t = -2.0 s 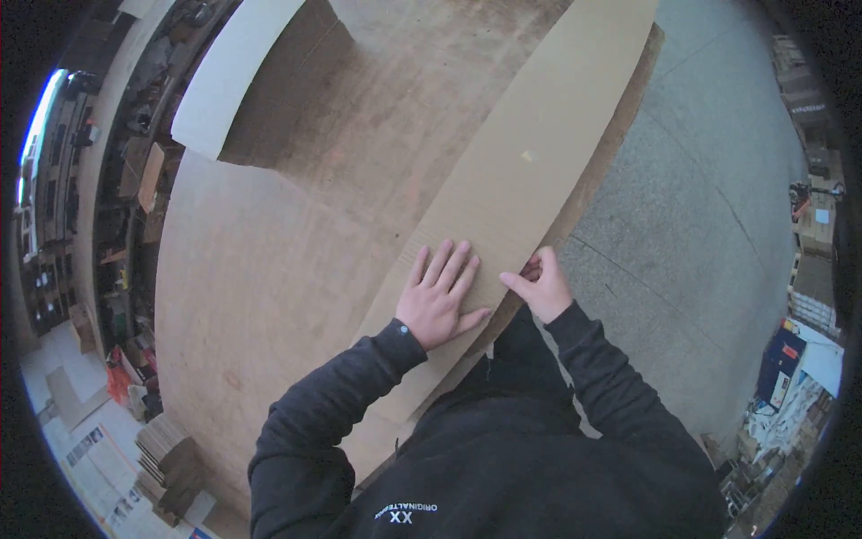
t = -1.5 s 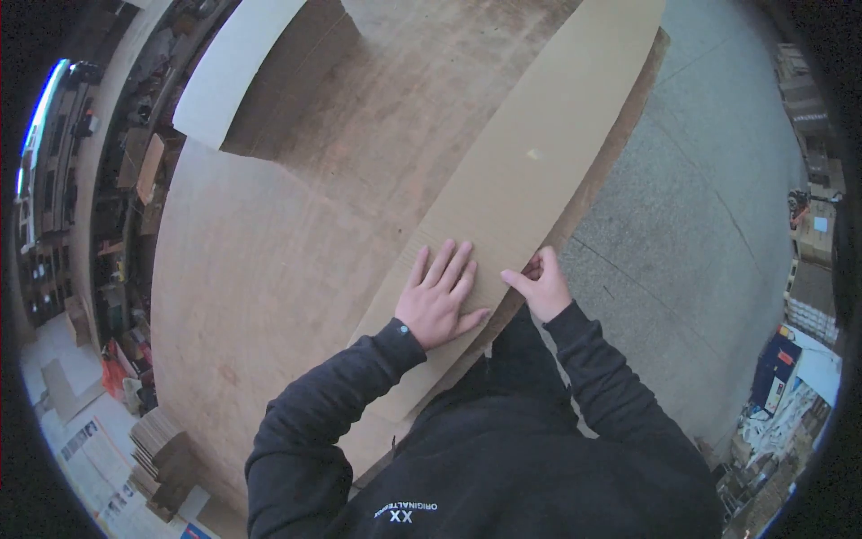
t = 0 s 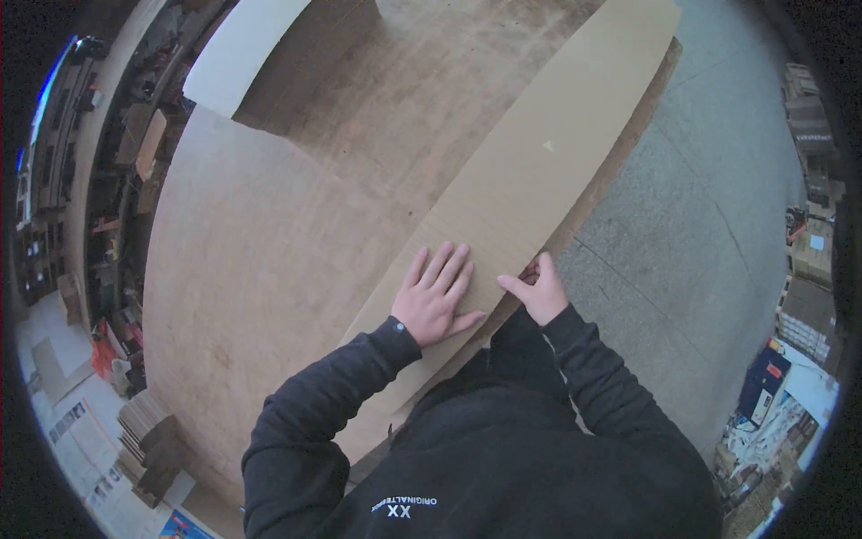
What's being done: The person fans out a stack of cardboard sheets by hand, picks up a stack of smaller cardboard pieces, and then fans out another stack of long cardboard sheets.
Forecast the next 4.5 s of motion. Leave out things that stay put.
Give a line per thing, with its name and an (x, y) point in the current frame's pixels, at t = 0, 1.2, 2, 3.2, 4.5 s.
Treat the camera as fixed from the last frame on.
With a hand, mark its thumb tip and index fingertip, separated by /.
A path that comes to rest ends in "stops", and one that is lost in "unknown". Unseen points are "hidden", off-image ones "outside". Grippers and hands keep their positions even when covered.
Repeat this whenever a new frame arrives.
long brown cardboard sheets: (519, 186) (512, 194) (508, 198) (503, 204) (496, 210)
left hand: (486, 317)/(471, 265) (474, 326)/(462, 273) (470, 331)/(456, 280) (459, 342)/(450, 291) (451, 345)/(439, 308)
right hand: (501, 279)/(522, 266) (494, 287)/(513, 277) (488, 293)/(507, 282) (479, 307)/(498, 293) (470, 317)/(488, 304)

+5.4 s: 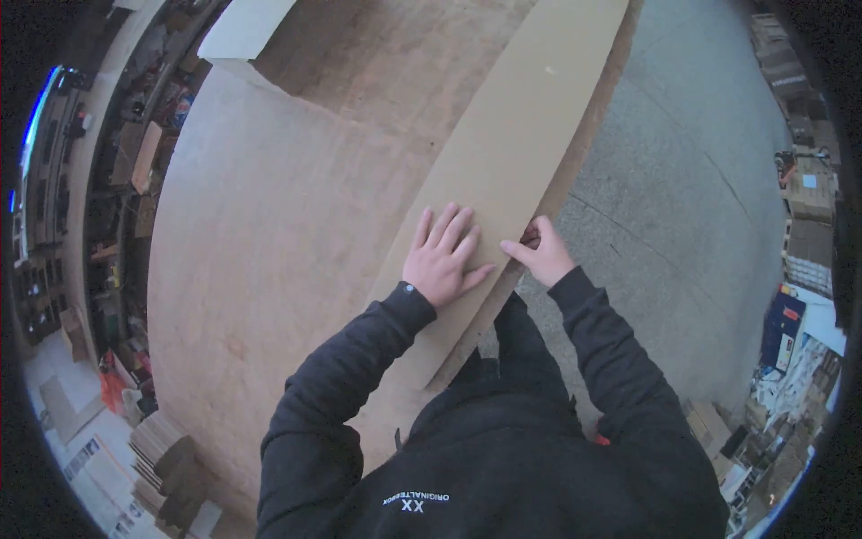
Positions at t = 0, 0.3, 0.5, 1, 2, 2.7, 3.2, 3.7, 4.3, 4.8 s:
long brown cardboard sheets: (501, 148) (503, 152) (504, 152) (503, 155) (499, 155) (497, 157) (495, 158) (499, 162) (501, 154) (532, 134)
left hand: (493, 268)/(474, 233) (489, 277)/(476, 233) (488, 279)/(475, 234) (484, 284)/(472, 237) (480, 289)/(465, 248) (477, 294)/(463, 264) (474, 296)/(463, 264) (475, 293)/(465, 261) (424, 263)/(402, 223) (381, 228)/(348, 197)
right hand: (504, 243)/(522, 232) (503, 243)/(519, 236) (503, 243)/(520, 236) (503, 244)/(518, 235) (497, 250)/(517, 238) (493, 259)/(514, 244) (490, 258)/(512, 244) (478, 274)/(485, 226) (473, 282)/(484, 224) (467, 213)/(477, 154)

